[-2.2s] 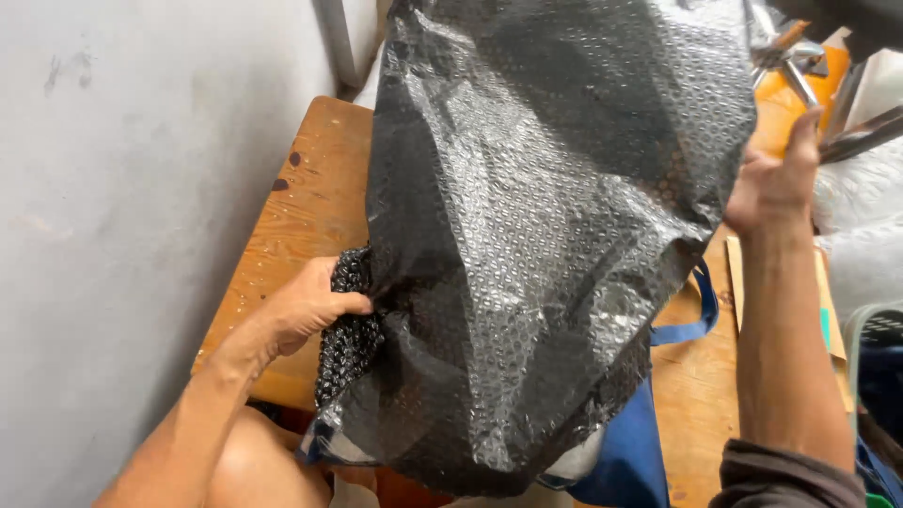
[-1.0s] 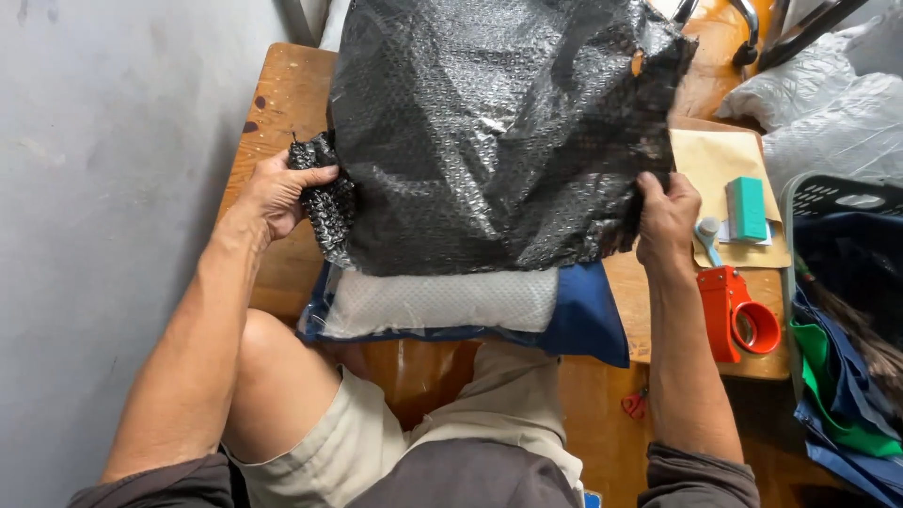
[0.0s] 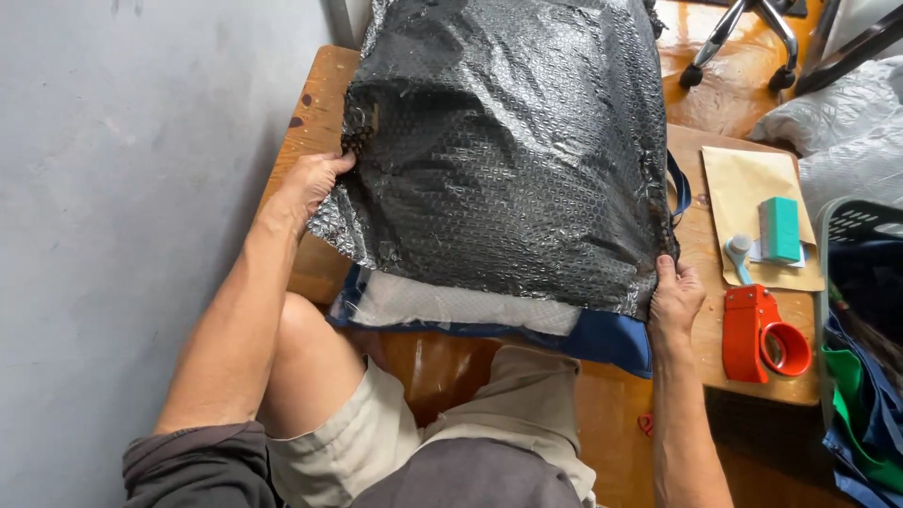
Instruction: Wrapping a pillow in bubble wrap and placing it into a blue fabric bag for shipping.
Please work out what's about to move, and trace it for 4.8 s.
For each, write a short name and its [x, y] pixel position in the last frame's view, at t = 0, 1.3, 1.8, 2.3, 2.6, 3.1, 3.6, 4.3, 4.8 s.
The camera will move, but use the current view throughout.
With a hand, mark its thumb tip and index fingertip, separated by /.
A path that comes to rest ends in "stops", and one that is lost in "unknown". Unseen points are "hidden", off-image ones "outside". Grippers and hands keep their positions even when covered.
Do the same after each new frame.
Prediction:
black bubble wrap sheet: [508, 144] [497, 128] [517, 110] [505, 125] [517, 123] [516, 125] [517, 133] [529, 132] [519, 123]
left hand: [351, 156]/[339, 154] [353, 156]/[343, 153] [487, 85]/[480, 48] [548, 190]/[546, 123] [553, 196]/[551, 126] [554, 192]/[551, 124] [554, 195]/[551, 126] [557, 198]/[551, 134] [551, 195]/[542, 130]
right hand: [670, 254]/[668, 262] [475, 239]/[500, 173] [470, 237]/[496, 173] [682, 27]/[652, 61] outside outside [727, 11]/[742, 3] [583, 233]/[613, 207] [641, 272]/[639, 267]

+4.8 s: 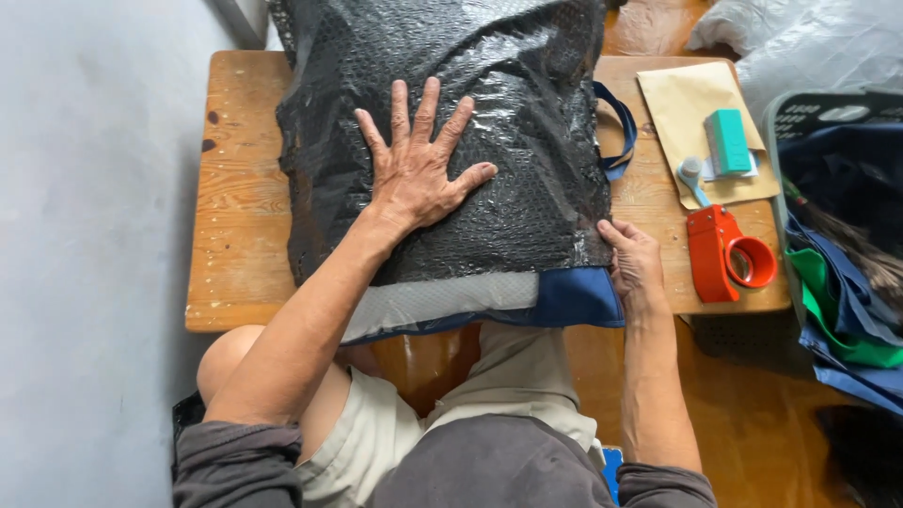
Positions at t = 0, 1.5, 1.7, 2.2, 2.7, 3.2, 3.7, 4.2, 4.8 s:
black bubble wrap sheet: [444, 96] [439, 107] [439, 106] [438, 99] [435, 102] [433, 104] [433, 106] [426, 107] [427, 101]
left hand: [490, 170]/[467, 100] [295, 231]/[289, 229] stops

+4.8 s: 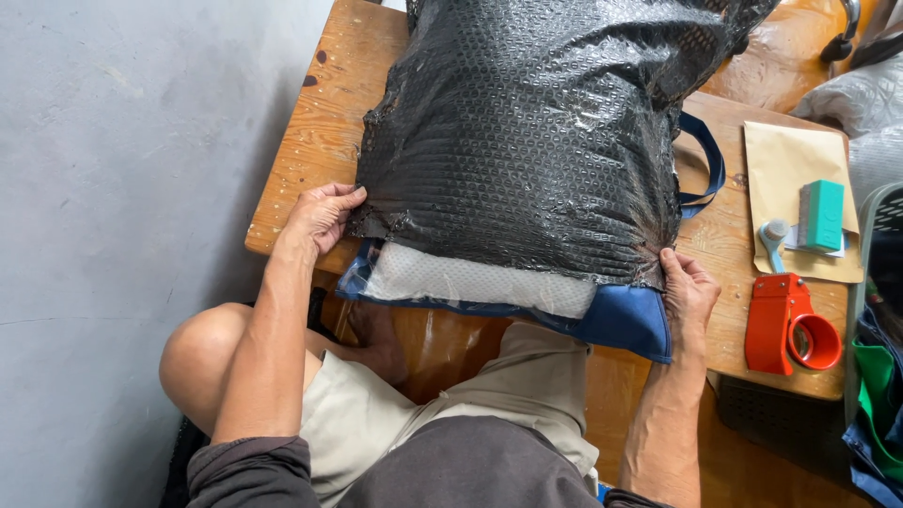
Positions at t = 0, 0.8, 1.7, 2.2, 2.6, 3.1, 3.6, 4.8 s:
left hand: [365, 190]/[358, 188] [366, 190]/[358, 188] [364, 192]/[357, 191] [364, 191]/[357, 190] [364, 189]/[355, 187] [366, 187]/[364, 183] [397, 147]/[342, 96] [551, 233]/[555, 157]
right hand: [672, 251]/[673, 255] [668, 250]/[670, 253] [667, 253]/[667, 256] [665, 252]/[666, 255] [664, 245]/[667, 248] [672, 227]/[708, 205] [542, 246]/[581, 198] [556, 208]/[587, 155]

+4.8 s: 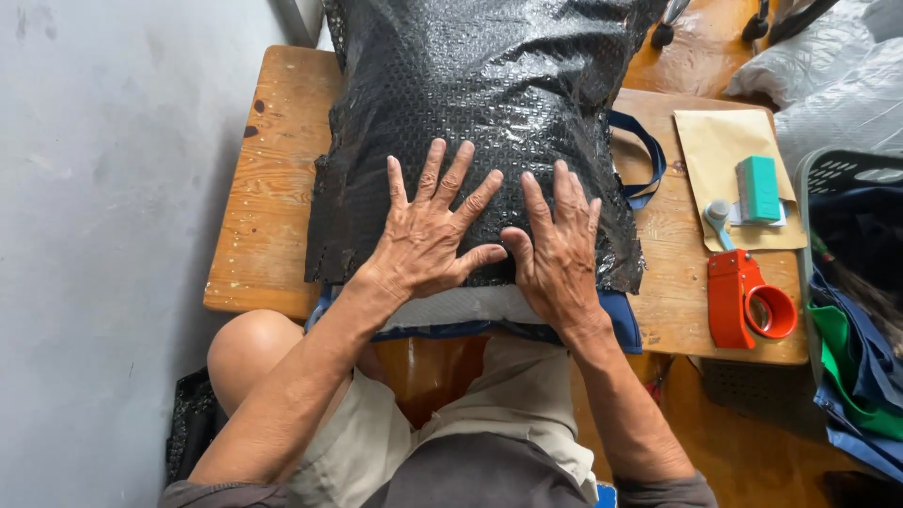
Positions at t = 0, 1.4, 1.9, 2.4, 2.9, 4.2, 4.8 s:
red tape dispenser: [742, 299] [742, 299] [742, 299] [740, 285] [687, 368] [488, 396] [486, 402]
left hand: [503, 254]/[496, 180] [502, 246]/[494, 173] [495, 249]/[491, 169] [499, 247]/[497, 168] [497, 250]/[493, 170] [459, 346]/[459, 325] [451, 340]/[451, 323]
right hand: [504, 230]/[526, 175] [451, 82]/[476, 43] [538, 201]/[569, 160] [701, 290]/[742, 302] [687, 385]/[685, 356] [478, 450]/[496, 412] [483, 449]/[496, 421]

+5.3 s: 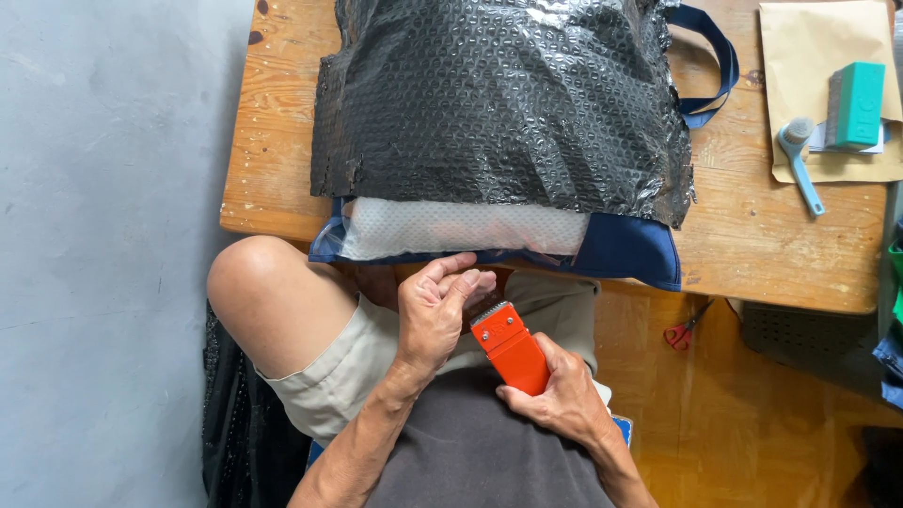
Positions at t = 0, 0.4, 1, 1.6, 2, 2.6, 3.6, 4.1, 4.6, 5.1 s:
red tape dispenser: [511, 350] [510, 346] [533, 330] [801, 289] [785, 257] stops
piece of clear tape: [484, 295] [483, 293] [528, 291] [590, 289] [579, 286] [584, 300] [626, 242] [594, 219] [589, 213] [587, 212]
left hand: [474, 278]/[473, 258] [475, 280]/[471, 258] [564, 384]/[584, 375] [481, 324]/[551, 254] [453, 318]/[543, 246] [488, 375]/[551, 269] [583, 194]/[606, 185] [561, 196]/[600, 183] [562, 197]/[600, 187] [569, 198]/[599, 186]
right hand: [508, 393]/[521, 364] [507, 389]/[521, 363] [522, 390]/[532, 362] [747, 304]/[802, 324] [760, 266]/[822, 255] [594, 307]/[604, 282] [655, 244]/[699, 222] [614, 225]/[656, 204] [610, 217]/[652, 197] [606, 215]/[646, 198]

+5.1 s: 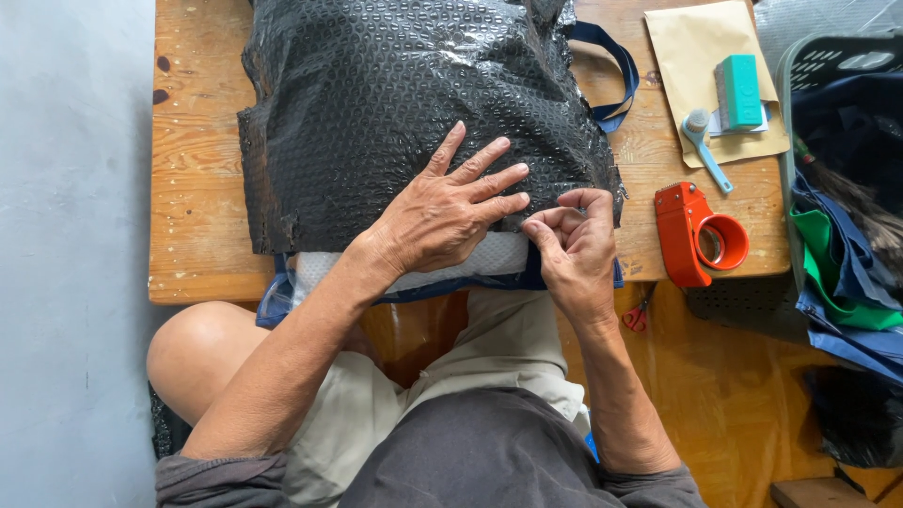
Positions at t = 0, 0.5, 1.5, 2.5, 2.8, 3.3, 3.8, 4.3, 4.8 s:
red tape dispenser: [693, 236] [693, 236] [693, 236] [693, 236] [693, 236] [693, 236] [693, 236] [685, 215] [695, 294]
left hand: [495, 216]/[519, 199] [503, 222]/[530, 193] [498, 221]/[528, 186] [497, 219]/[523, 183] [498, 221]/[519, 185] [495, 223]/[518, 184] [495, 223]/[519, 186] [502, 247]/[529, 186] [513, 260]/[539, 182]
right hand: [532, 226]/[563, 204] [520, 225]/[557, 204] [516, 204]/[574, 190] [493, 250]/[568, 195] [459, 275]/[504, 213] [463, 276]/[524, 214] [446, 283]/[498, 219] [655, 222]/[713, 213] [687, 297]/[693, 302]

